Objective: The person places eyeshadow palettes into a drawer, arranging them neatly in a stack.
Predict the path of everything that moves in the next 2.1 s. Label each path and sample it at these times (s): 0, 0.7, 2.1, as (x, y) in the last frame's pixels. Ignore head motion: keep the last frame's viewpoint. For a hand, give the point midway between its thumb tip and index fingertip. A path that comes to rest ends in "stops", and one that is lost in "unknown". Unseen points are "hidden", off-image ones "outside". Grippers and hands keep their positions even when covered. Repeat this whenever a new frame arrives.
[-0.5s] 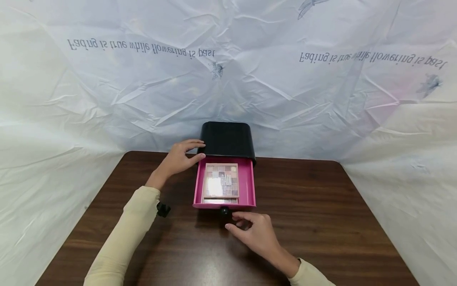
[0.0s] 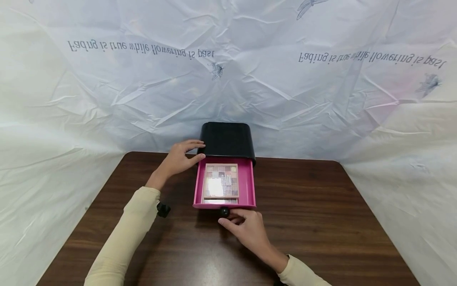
pink drawer with black knob: (225, 189) (225, 189) (226, 170)
right hand: (223, 219) (222, 217) (224, 183)

